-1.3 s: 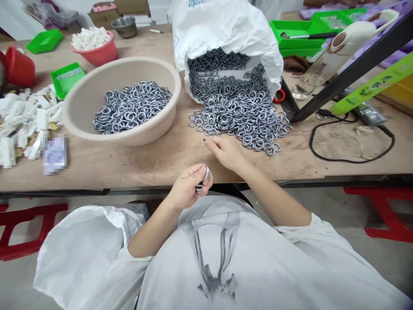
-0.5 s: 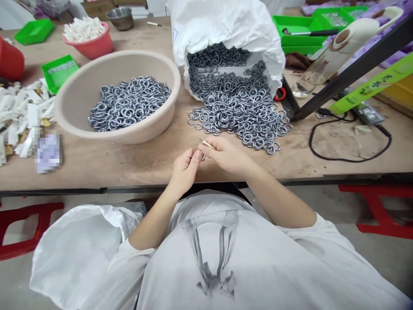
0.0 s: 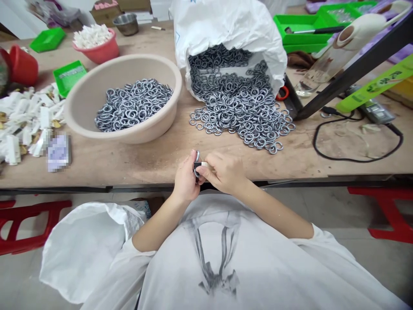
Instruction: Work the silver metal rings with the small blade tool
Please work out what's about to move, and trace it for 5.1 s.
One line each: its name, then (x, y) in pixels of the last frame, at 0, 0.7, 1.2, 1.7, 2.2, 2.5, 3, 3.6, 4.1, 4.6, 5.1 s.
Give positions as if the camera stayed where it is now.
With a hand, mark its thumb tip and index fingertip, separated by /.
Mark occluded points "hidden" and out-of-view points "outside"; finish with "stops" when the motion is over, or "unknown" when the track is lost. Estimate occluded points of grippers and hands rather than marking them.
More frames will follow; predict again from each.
small blade tool with pale handle: (203, 164) (204, 125) (205, 142) (204, 160) (203, 125) (191, 121) (215, 150) (210, 164) (211, 158) (208, 124) (221, 150)
bunch of silver metal rings: (197, 168) (190, 169) (197, 161) (193, 171) (185, 174) (176, 169) (199, 173) (200, 173) (197, 177) hidden hidden
left hand: (197, 147)/(197, 165) (194, 150)/(195, 161) (198, 150)/(198, 157) (199, 148)/(196, 167) (193, 156)/(191, 170) (178, 152)/(181, 151) (207, 152)/(208, 166) (207, 159)/(204, 169) (205, 161)/(202, 167) unknown
right hand: (198, 168)/(206, 169) (201, 130)/(207, 128) (196, 144)/(205, 154) (201, 160)/(210, 170) (198, 127)/(204, 132) (193, 122)/(193, 122) (204, 152)/(209, 158) (206, 162)/(221, 170) (198, 166)/(203, 164) (208, 126)/(209, 125) (207, 152)/(211, 154)

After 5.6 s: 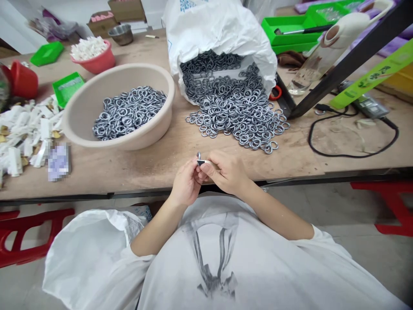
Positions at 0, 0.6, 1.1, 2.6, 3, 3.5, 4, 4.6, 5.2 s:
small blade tool with pale handle: (205, 162) (205, 131) (212, 144) (208, 146) (210, 154) (204, 164) (203, 129) (209, 154) (203, 167)
bunch of silver metal rings: (199, 159) (193, 166) (198, 161) (190, 170) (199, 173) (198, 174) (192, 175) (197, 164) (195, 172)
left hand: (201, 156)/(197, 169) (195, 164)/(197, 166) (193, 148)/(201, 158) (187, 150)/(198, 162) (204, 156)/(201, 175) (199, 156)/(195, 178) (195, 169)/(200, 173) (196, 153)/(199, 163) (194, 157)/(198, 171)
right hand: (201, 165)/(210, 172) (204, 136)/(206, 129) (199, 145)/(205, 151) (194, 146)/(198, 153) (199, 156)/(200, 161) (200, 167)/(212, 175) (197, 134)/(202, 132) (197, 158)/(205, 161) (198, 171)/(209, 176)

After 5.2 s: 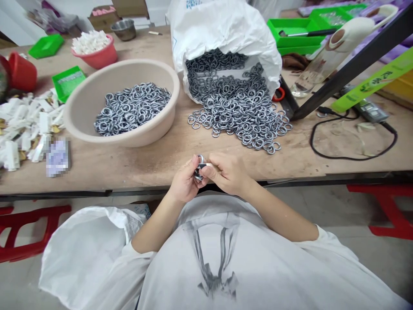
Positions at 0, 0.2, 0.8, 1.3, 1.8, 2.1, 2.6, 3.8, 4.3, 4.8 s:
small blade tool with pale handle: (206, 165) (206, 167) (194, 127) (210, 147) (208, 164) (215, 136) (192, 123) (208, 160) (215, 129) (210, 159)
bunch of silver metal rings: (199, 171) (199, 173) (190, 169) (200, 162) (201, 171) (206, 181) (180, 166) (201, 171) (188, 167) (199, 163)
left hand: (199, 155)/(201, 169) (198, 156)/(203, 169) (191, 159)/(196, 155) (199, 150)/(201, 161) (204, 149)/(202, 168) (209, 160)/(206, 181) (183, 150)/(184, 158) (206, 160)/(204, 177) (195, 153)/(195, 155) (197, 150)/(200, 163)
right hand: (202, 169)/(213, 175) (200, 171)/(215, 176) (193, 131)/(194, 125) (202, 149)/(205, 156) (203, 167)/(215, 175) (210, 139)/(216, 149) (190, 127)/(191, 131) (209, 154)/(217, 166) (214, 133)/(216, 134) (199, 159)/(204, 161)

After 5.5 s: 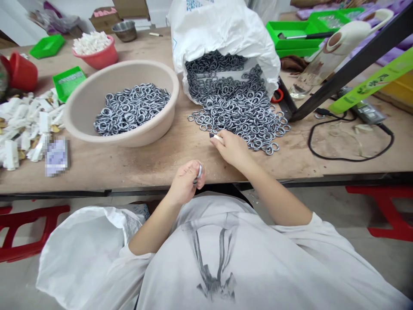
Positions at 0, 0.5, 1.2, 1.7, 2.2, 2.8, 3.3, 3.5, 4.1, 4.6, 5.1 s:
small blade tool with pale handle: (217, 137) (214, 137) (201, 162) (210, 137) (209, 150) (208, 150) (206, 161) (220, 141) (224, 118) (162, 170) (177, 179)
bunch of silver metal rings: (197, 174) (189, 166) (193, 171) (193, 170) (202, 172) (201, 171) (198, 171) (180, 156) hidden hidden hidden
left hand: (202, 162)/(201, 179) (192, 148)/(194, 155) (197, 148)/(196, 166) (198, 156)/(199, 165) (203, 152)/(207, 165) (205, 153)/(203, 165) (207, 157)/(203, 169) (179, 135)/(183, 151) (178, 97)/(173, 93) (210, 126)/(217, 128) (215, 135)/(219, 138)
right hand: (211, 139)/(215, 143) (205, 140)/(209, 149) (197, 164)/(206, 171) (208, 142)/(211, 137) (199, 151)/(203, 158) (201, 154)/(201, 158) (204, 157)/(217, 167) (220, 140)/(231, 155) (211, 117)/(202, 122) (152, 175)/(143, 174) (159, 180)/(152, 185)

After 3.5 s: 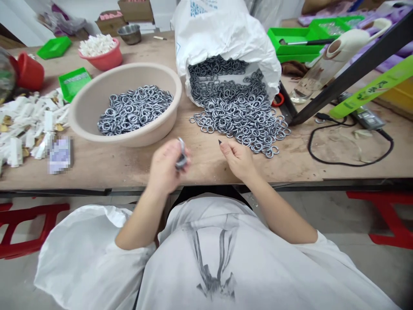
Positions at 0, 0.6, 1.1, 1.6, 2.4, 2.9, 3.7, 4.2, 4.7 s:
small blade tool with pale handle: (221, 143) (225, 121) (164, 170) (177, 180) (242, 145) (225, 162) (209, 168) (201, 142) (209, 156)
bunch of silver metal rings: hidden hidden hidden hidden hidden (211, 159) (204, 166) (191, 163) (202, 162)
left hand: (181, 136)/(184, 152) (180, 100)/(176, 96) (211, 128)/(218, 130) (215, 137)/(220, 140) (210, 136)/(211, 128) (211, 155)/(210, 165) (206, 158)/(201, 173) (193, 158)/(194, 155) (202, 156)/(203, 166)
right hand: (220, 142)/(231, 157) (213, 120)/(204, 124) (154, 174)/(145, 174) (160, 180)/(153, 185) (232, 142)/(224, 148) (211, 164)/(215, 163) (206, 171)/(216, 177) (203, 145)/(204, 144) (201, 156)/(204, 154)

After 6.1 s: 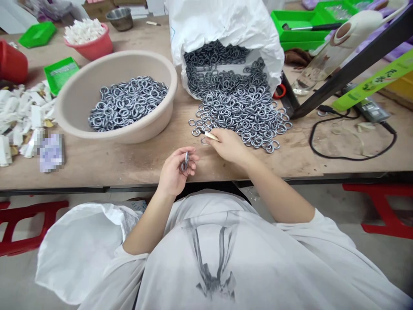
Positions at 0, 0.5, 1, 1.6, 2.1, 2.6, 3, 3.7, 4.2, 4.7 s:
small blade tool with pale handle: (210, 135) (210, 142) (200, 163) (205, 135) (186, 162) (194, 127) (199, 143) (197, 160) (201, 134) (200, 156)
bunch of silver metal rings: (185, 162) (198, 161) (194, 166) (187, 170) (179, 167) (179, 169) (186, 161) (188, 169) (177, 169) (193, 173)
left hand: (192, 151)/(195, 151) (199, 152)/(199, 166) (196, 150)/(195, 167) (186, 151)/(189, 169) (177, 149)/(182, 168) (180, 153)/(181, 168) (182, 148)/(188, 152) (192, 155)/(191, 168) (174, 154)/(175, 161) (194, 150)/(194, 166)
right hand: (205, 141)/(208, 145) (202, 147)/(206, 157) (196, 166)/(208, 170) (200, 140)/(209, 150) (184, 161)/(199, 166) (188, 137)/(192, 134) (184, 145)/(190, 151) (194, 160)/(210, 168) (196, 139)/(197, 144) (196, 156)/(205, 164)

